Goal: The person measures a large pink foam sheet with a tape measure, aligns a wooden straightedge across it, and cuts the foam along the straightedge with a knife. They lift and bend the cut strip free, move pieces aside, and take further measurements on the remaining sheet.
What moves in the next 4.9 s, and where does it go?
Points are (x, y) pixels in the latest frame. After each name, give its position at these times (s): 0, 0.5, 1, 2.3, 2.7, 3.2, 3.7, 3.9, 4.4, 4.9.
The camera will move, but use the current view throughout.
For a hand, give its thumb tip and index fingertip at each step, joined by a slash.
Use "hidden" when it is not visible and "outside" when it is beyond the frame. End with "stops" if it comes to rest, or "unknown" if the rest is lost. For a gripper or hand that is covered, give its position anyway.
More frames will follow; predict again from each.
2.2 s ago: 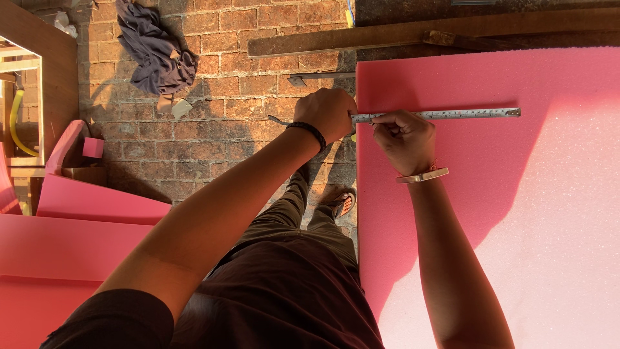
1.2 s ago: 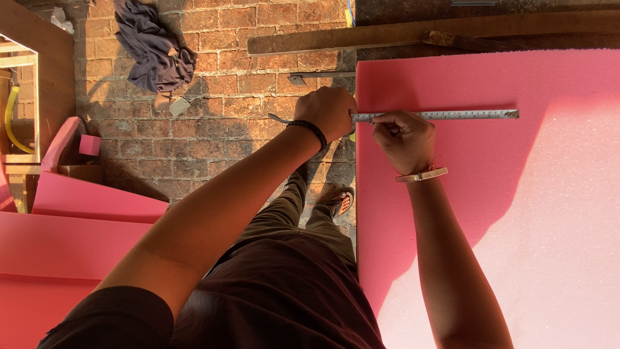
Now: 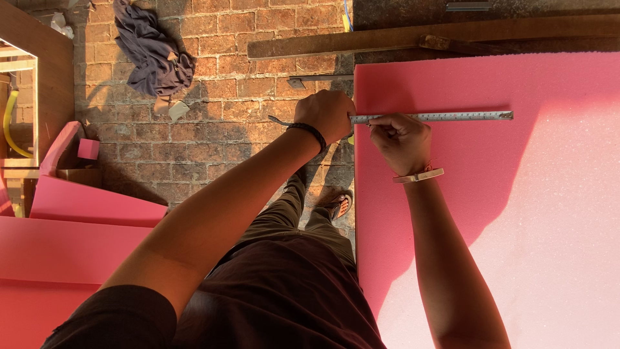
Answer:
blue tape measure with steel blade: (428, 117) (428, 117) (428, 117) (406, 117) (423, 192) (425, 267) (429, 279) stops
small marking pen stub: (370, 125) (368, 127) (370, 129) (384, 156) (402, 280) (395, 295) (379, 295) (374, 294) (373, 290) (374, 287)
left hand: (341, 121)/(351, 124) (342, 120)/(350, 124) (340, 120)/(350, 123) (329, 139)/(332, 138) (336, 201)/(341, 198) (348, 254)/(354, 256) (349, 269)/(355, 269) stops
right hand: (378, 121)/(374, 122) (377, 121)/(372, 124) (380, 123)/(374, 124) (393, 156)/(386, 156) (411, 280)/(406, 278) (402, 297)/(400, 294) (388, 295)/(384, 292) (384, 292)/(379, 291) (381, 289)/(379, 289) (382, 286)/(380, 287)

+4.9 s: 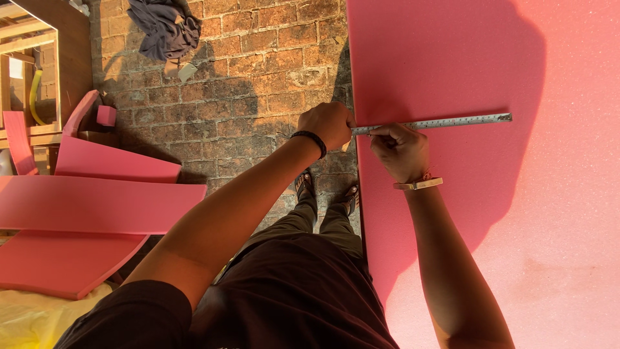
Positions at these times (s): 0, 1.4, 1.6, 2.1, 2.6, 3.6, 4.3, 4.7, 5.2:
blue tape measure with steel blade: (426, 124) (422, 128) (439, 177) (449, 308) (447, 313) (444, 331) outside outside outside
small marking pen stub: (370, 135) (407, 187) (431, 260) (431, 343) (413, 340) outside outside outside outside
left hand: (341, 130)/(353, 133) (340, 159)/(343, 156) (344, 200)/(351, 198) (369, 294)/(373, 294) (370, 306)/(373, 308) (365, 317)/(369, 317) outside outside outside
right hand: (378, 134)/(376, 133) (415, 193)/(414, 187) (434, 269)/(431, 264) (428, 344)/(427, 342) (420, 345)/(420, 342) outside outside outside outside

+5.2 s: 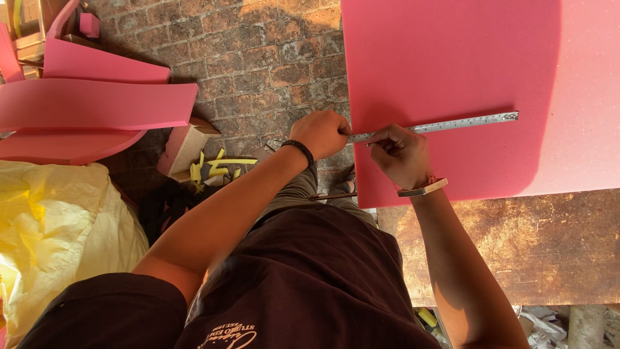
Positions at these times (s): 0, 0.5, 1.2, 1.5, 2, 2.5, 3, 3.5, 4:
blue tape measure with steel blade: (429, 127) (429, 128) (430, 129) (432, 128) outside outside stops
small marking pen stub: (369, 144) (369, 143) (371, 141) (370, 143) (389, 136) (381, 45) (363, 16) (364, 13) (362, 20)
left hand: (340, 137)/(348, 137) (341, 138)/(350, 137) (341, 137)/(352, 137) (342, 136)/(352, 137) (336, 25)/(342, 30) (336, 12)/(342, 20) stops
right hand: (377, 145)/(374, 142) (373, 145)/(373, 142) (376, 145)/(375, 143) (378, 145)/(378, 145) (394, 136)/(389, 138) (390, 44)/(386, 43) (371, 15)/(368, 14) (370, 12)/(368, 8) (371, 15)/(368, 14)

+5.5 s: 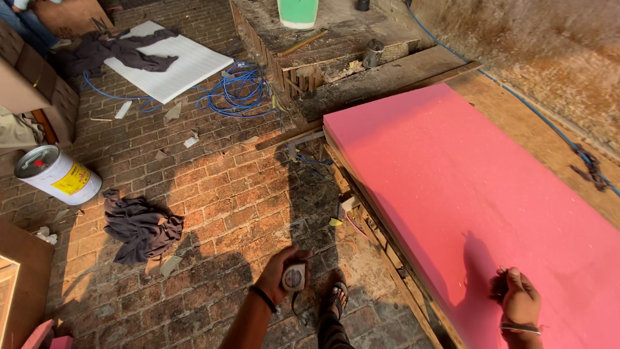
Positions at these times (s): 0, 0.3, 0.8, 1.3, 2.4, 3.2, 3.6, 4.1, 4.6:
blue tape measure with steel blade: (294, 277) (289, 187) (310, 137) (340, 130) (332, 119) stops
small marking pen stub: (503, 271) (420, 176) (388, 165) (363, 156) (381, 183) (417, 318) (432, 277) (430, 287) (430, 289)
long wooden straightedge: (373, 103) (373, 103) (373, 103) (373, 103) (394, 140) (412, 277) (433, 315) (426, 321) (422, 318)
left hand: (295, 244)/(311, 255) (288, 176)/(296, 175) (324, 133)/(321, 133) (342, 140)/(344, 129) (328, 137)/(342, 130) (367, 207)/(386, 218) (369, 217)/(389, 229) (368, 223)/(387, 235) (367, 225)/(386, 238)
right hand: (513, 267)/(497, 270) (429, 173)/(419, 180) (371, 129)/(364, 136) (366, 151)/(366, 159) (388, 188)/(379, 187) (423, 326)/(414, 319) (437, 280)/(436, 286) (430, 288)/(429, 295) (432, 291)/(430, 299)

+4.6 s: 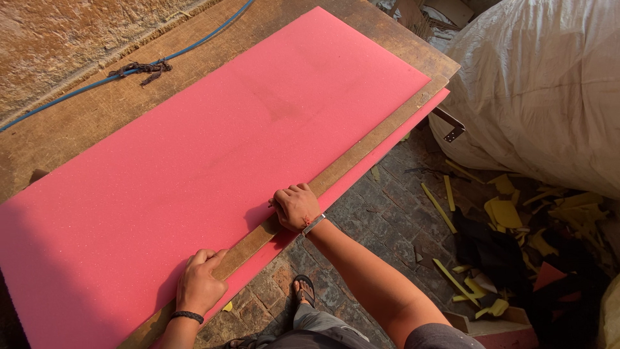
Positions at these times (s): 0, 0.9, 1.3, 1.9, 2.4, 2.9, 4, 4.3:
small marking pen stub: (271, 204) (277, 197) (234, 220) (212, 260) (217, 258) (252, 255) (343, 222) (368, 214)
long wooden straightedge: (295, 207) (272, 223) (275, 204) (235, 247) (241, 245) (267, 232) (290, 208) (325, 191)
left hand: (214, 280)/(225, 253) (215, 283)/(218, 244) outside outside outside (132, 341)/(124, 332) (262, 233)/(258, 223) (326, 183)/(335, 161)
right hand: (272, 203)/(280, 203) (278, 198)/(283, 197) (235, 214)/(242, 216) (212, 256)/(218, 253) (217, 254)/(221, 253) (257, 255)/(256, 252) (348, 222)/(348, 218) (373, 217)/(373, 214)

